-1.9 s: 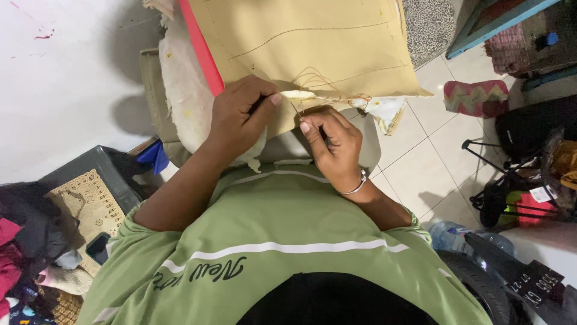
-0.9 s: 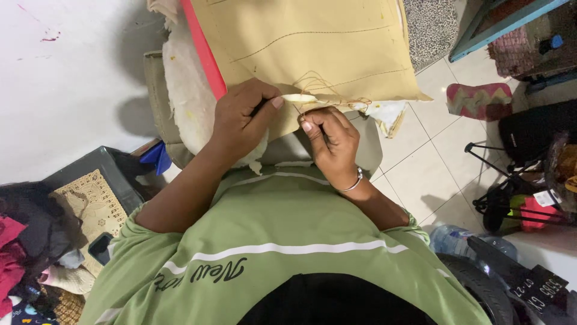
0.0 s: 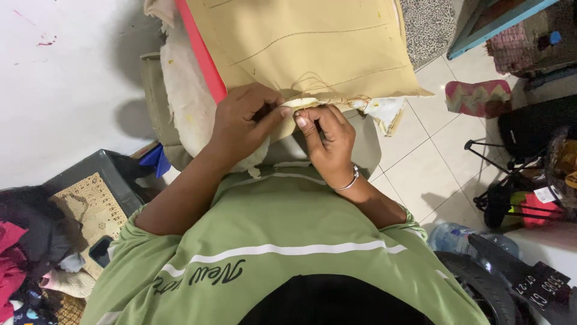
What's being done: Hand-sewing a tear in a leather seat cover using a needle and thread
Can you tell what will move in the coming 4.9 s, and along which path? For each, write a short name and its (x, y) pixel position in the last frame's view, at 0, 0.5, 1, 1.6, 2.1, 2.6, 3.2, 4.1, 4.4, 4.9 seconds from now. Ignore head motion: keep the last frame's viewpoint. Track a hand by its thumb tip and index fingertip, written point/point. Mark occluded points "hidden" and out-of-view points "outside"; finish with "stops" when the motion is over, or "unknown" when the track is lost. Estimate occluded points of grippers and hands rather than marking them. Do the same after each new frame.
sewing needle with brown thread: (294, 113) (296, 110) (293, 108) (293, 110) (295, 111) (293, 108) (291, 108) (300, 103) stops
left hand: (288, 108)/(282, 104) (282, 100)/(280, 102) (282, 100)/(280, 102) (282, 100)/(278, 99) (281, 98)/(278, 97) (282, 101)/(278, 100) (283, 100)/(278, 101) (285, 106)/(279, 95) (298, 127)/(283, 108) (287, 104)/(282, 104)
right hand: (300, 116)/(300, 116) (304, 119)/(302, 121) (299, 115)/(298, 118) (299, 116)/(297, 118) (303, 119)/(301, 122) (300, 116)/(299, 119) (298, 114)/(298, 117) (309, 111)/(307, 110) stops

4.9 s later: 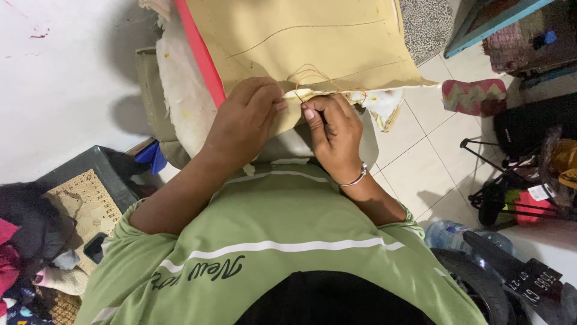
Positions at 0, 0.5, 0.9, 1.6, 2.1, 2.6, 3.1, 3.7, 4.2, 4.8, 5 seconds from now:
sewing needle with brown thread: (299, 98) (297, 104) (297, 103) (294, 108) (289, 105) (294, 109) (292, 107) (297, 103) stops
left hand: (285, 101)/(280, 101) (277, 97)/(272, 94) (283, 104)/(279, 94) (278, 100)/(278, 101) (279, 101)/(279, 101) (278, 100)/(278, 101) (279, 101)/(278, 101) (276, 89)/(277, 88) (281, 84)/(283, 84) stops
right hand: (309, 108)/(307, 108) (305, 111)/(304, 110) (306, 111)/(304, 111) (303, 117)/(300, 118) (297, 115)/(296, 114) (302, 117)/(299, 118) (299, 114)/(297, 115) (308, 118)/(307, 116) (306, 114)/(303, 110) stops

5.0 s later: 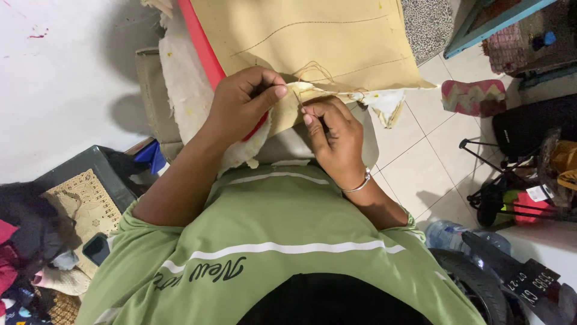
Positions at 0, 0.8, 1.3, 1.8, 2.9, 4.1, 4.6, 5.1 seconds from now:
right hand: (306, 113)/(305, 111) (306, 113)/(304, 112) (309, 117)/(305, 115) (307, 114)/(303, 116) (305, 113)/(302, 114) (314, 122)/(308, 120) (307, 114)/(303, 114) (304, 117)/(305, 117)

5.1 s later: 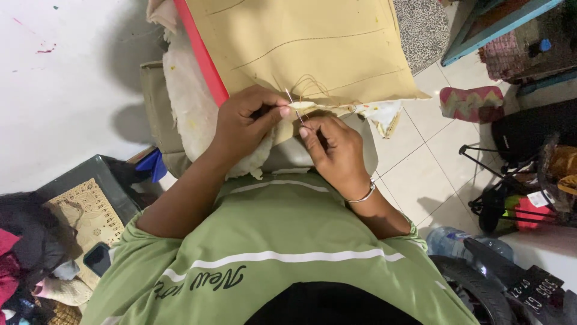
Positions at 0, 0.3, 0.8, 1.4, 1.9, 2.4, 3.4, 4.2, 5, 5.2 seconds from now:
sewing needle with brown thread: (294, 106) (289, 98) (283, 97) (295, 60) (429, 68) (381, 94) (311, 132) (297, 117) (300, 120) (300, 121)
right hand: (303, 127)/(304, 126) (300, 123)/(300, 122) (290, 104)/(293, 91) (297, 53)/(305, 61) outside/(488, 44) (517, 52)/(535, 35) (323, 131)/(317, 126) (306, 125)/(304, 122) (306, 128)/(305, 126) (307, 130)/(307, 128)

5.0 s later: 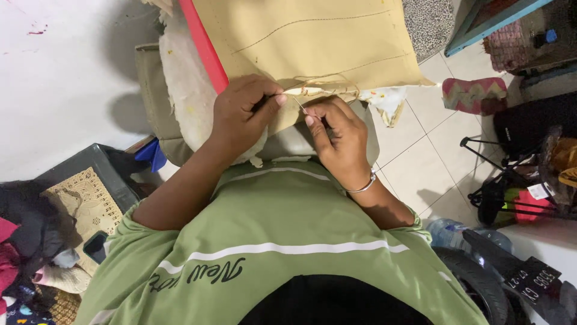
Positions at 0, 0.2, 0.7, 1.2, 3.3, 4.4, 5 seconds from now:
sewing needle with brown thread: (300, 106) (301, 106) (297, 102) (293, 103) (430, 49) (289, 110) (480, 81)
right hand: (307, 114)/(306, 112) (308, 116)/(308, 114) (305, 108)/(304, 109) (300, 107)/(300, 105) (443, 42)/(425, 50) (305, 126)/(297, 119) (504, 71)/(505, 68)

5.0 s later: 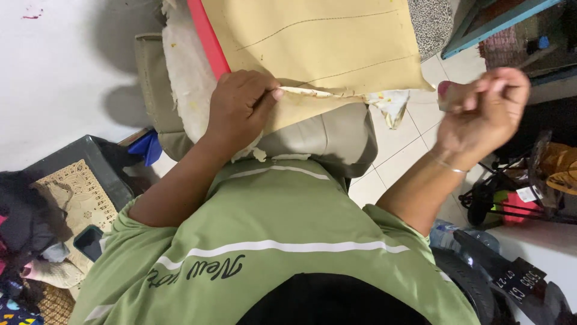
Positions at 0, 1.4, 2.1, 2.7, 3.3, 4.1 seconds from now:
sewing needle with brown thread: (482, 86) (297, 107) (293, 103) (286, 90) (300, 78) (511, 73)
right hand: (506, 76)/(507, 73) (306, 118)/(303, 119) (301, 114)/(297, 113) (321, 98)/(322, 90) (302, 62)/(305, 69) outside/(532, 63)

